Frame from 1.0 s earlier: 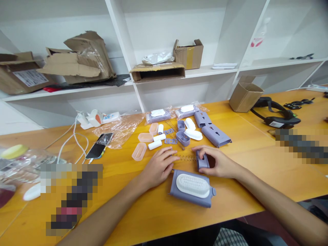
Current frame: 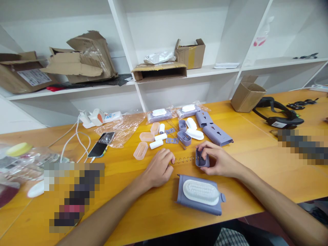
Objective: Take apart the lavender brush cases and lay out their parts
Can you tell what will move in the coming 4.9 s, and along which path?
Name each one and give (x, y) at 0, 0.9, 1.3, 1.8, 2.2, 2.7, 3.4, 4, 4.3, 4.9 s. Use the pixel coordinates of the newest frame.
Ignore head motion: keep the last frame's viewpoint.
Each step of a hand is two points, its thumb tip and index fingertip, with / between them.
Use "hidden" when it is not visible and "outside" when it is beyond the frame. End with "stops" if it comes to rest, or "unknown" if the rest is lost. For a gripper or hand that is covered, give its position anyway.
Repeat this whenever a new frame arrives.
small lavender inner cup: (202, 159) (198, 149) (194, 147) (192, 143) stops
metal coil spring: (185, 160) (181, 157) (182, 160) (183, 159) (183, 164) (184, 167) (187, 157) (195, 151) (190, 153) (187, 155)
small lavender plate: (169, 166) (163, 162) hidden hidden hidden (168, 167) (166, 157) (166, 161) stops
left hand: (169, 166)/(172, 166) (168, 160)/(172, 158) (171, 166)/(177, 159) (171, 164)/(176, 159) (176, 168)/(179, 161) (180, 172)/(181, 161) (175, 157)/(173, 155) (176, 160)/(172, 163) (177, 164)/(168, 168) (166, 164)/(170, 165)
right hand: (202, 169)/(206, 163) (199, 158)/(196, 151) (204, 152)/(200, 148) (200, 157)/(193, 150) (196, 164)/(193, 156) (196, 173)/(193, 168) (201, 156)/(200, 157) (205, 153)/(208, 158) (198, 161)/(204, 163) (198, 163)/(196, 162)

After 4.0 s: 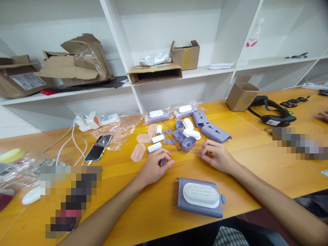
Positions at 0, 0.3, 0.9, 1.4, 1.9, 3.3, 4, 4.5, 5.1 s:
metal coil spring: (192, 151) (187, 154) (184, 156) stops
small lavender plate: (163, 162) (163, 164) (164, 163) (174, 151) (173, 146) stops
lavender slotted case shell: (200, 198) (200, 198) (200, 198) (200, 198) (200, 198) (200, 198) (194, 186) (192, 179) (191, 178)
white oval brush: (201, 195) (201, 195) (201, 195) (201, 195) (201, 195) (201, 195) (195, 180) (192, 173) (192, 172)
left hand: (173, 161)/(169, 164) (175, 165)/(165, 169) (163, 165)/(167, 167) (166, 173)/(175, 171) (175, 172)/(179, 162) (174, 166)/(174, 153) (187, 201)/(192, 170) (186, 193)/(187, 165) (186, 191)/(187, 164)
right hand: (202, 153)/(204, 158) (195, 161)/(201, 163) (195, 163)/(193, 162) (195, 159)/(192, 160) (196, 159)/(189, 155) (197, 163)/(198, 146) (199, 158)/(197, 149) (199, 180)/(191, 167) (202, 179)/(192, 165)

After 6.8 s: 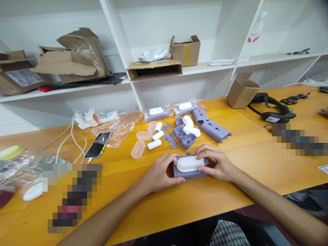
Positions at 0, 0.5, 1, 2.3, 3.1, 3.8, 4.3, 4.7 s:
lavender slotted case shell: (190, 169) (191, 169) (190, 169) (189, 166) (189, 167) (209, 169) (225, 149) (224, 140)
white oval brush: (190, 163) (190, 163) (190, 164) (196, 152) (199, 141) stops
left hand: (185, 183)/(175, 168) (186, 183)/(175, 169) (185, 183)/(175, 169) (184, 179)/(172, 167) (182, 182)/(172, 168) (181, 185)/(184, 166) (180, 177)/(183, 169) (182, 176)/(184, 162)
right hand: (198, 169)/(196, 161) (198, 164)/(198, 166) (198, 164)/(200, 166) (206, 154)/(206, 157) (205, 149)/(200, 142) (218, 182)/(209, 170) (232, 159)/(226, 147) (210, 172)/(207, 152)

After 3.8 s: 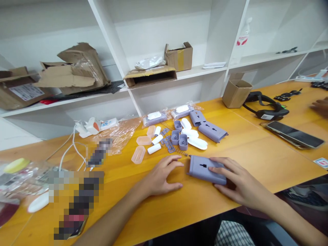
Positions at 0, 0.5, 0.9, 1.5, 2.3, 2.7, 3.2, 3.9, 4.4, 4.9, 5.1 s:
lavender slotted case shell: (208, 170) (223, 149) (223, 140) stops
lavender case with white brush: (155, 118) (155, 118) (155, 118) (155, 118) (155, 118) (155, 118) (157, 113) (164, 127) (162, 133) (161, 133) (164, 135)
clear plastic bag: (156, 118) (156, 118) (156, 118) (156, 118) (156, 118) (156, 118) (159, 112) (167, 120) (168, 129) (166, 131) (168, 133)
left hand: (181, 187)/(184, 168) (180, 179)/(183, 172) (182, 178)/(183, 165) (189, 184)/(188, 164) (189, 185)/(184, 164) (169, 130)/(170, 120) (161, 116)/(152, 108) (164, 137)/(157, 122) (158, 142)/(157, 125) (154, 142)/(156, 124) (159, 143)/(159, 125)
right hand: (217, 182)/(208, 171) (230, 159)/(224, 147) (209, 173)/(204, 153) (197, 184)/(195, 159) (196, 183)/(194, 159) (197, 183)/(194, 159) (196, 183)/(194, 159) (174, 126)/(170, 127) (191, 118)/(187, 117) (183, 129)/(177, 124) (182, 127)/(176, 127)

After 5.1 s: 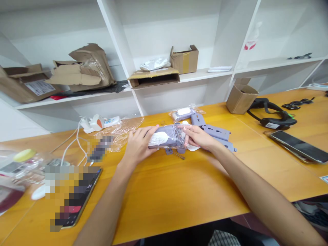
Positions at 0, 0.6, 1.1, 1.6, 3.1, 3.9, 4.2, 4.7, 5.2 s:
lavender case with white brush: (162, 137) (169, 134) (186, 122) (184, 126) (179, 159) (180, 160) (178, 160) (179, 166) (184, 164)
clear plastic bag: (167, 135) (172, 132) (129, 125) (124, 130) (134, 131) stops
left hand: (157, 145)/(159, 127) (156, 144)/(158, 127) (120, 133)/(113, 121) (131, 139)/(127, 134) (173, 145)/(173, 137) (176, 153)/(178, 145) (174, 152)/(176, 146) (176, 160)/(179, 154) (170, 172)/(175, 153)
right hand: (181, 130)/(175, 130) (179, 134)/(181, 134) (198, 116)/(202, 121) (196, 116)/(196, 121) (178, 140)/(184, 143) (178, 141)/(181, 145) (177, 142)/(178, 144) (189, 158)/(188, 152) (196, 162)/(194, 151)

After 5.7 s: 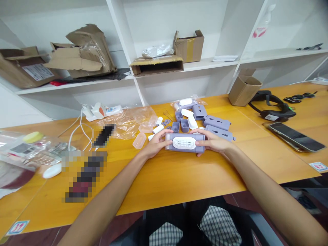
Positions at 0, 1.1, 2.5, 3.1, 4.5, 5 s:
lavender case with white brush: (185, 143) (187, 142) (194, 152) stops
left hand: (174, 141)/(174, 133) (180, 155)/(178, 135) (183, 166)/(187, 146) (179, 163)/(185, 146) (180, 165)/(185, 144) (179, 167)/(186, 143)
right hand: (194, 144)/(189, 134) (195, 153)/(189, 132) (200, 162)/(198, 142) (200, 163)/(200, 144) (200, 165)/(198, 143) (200, 167)/(198, 145)

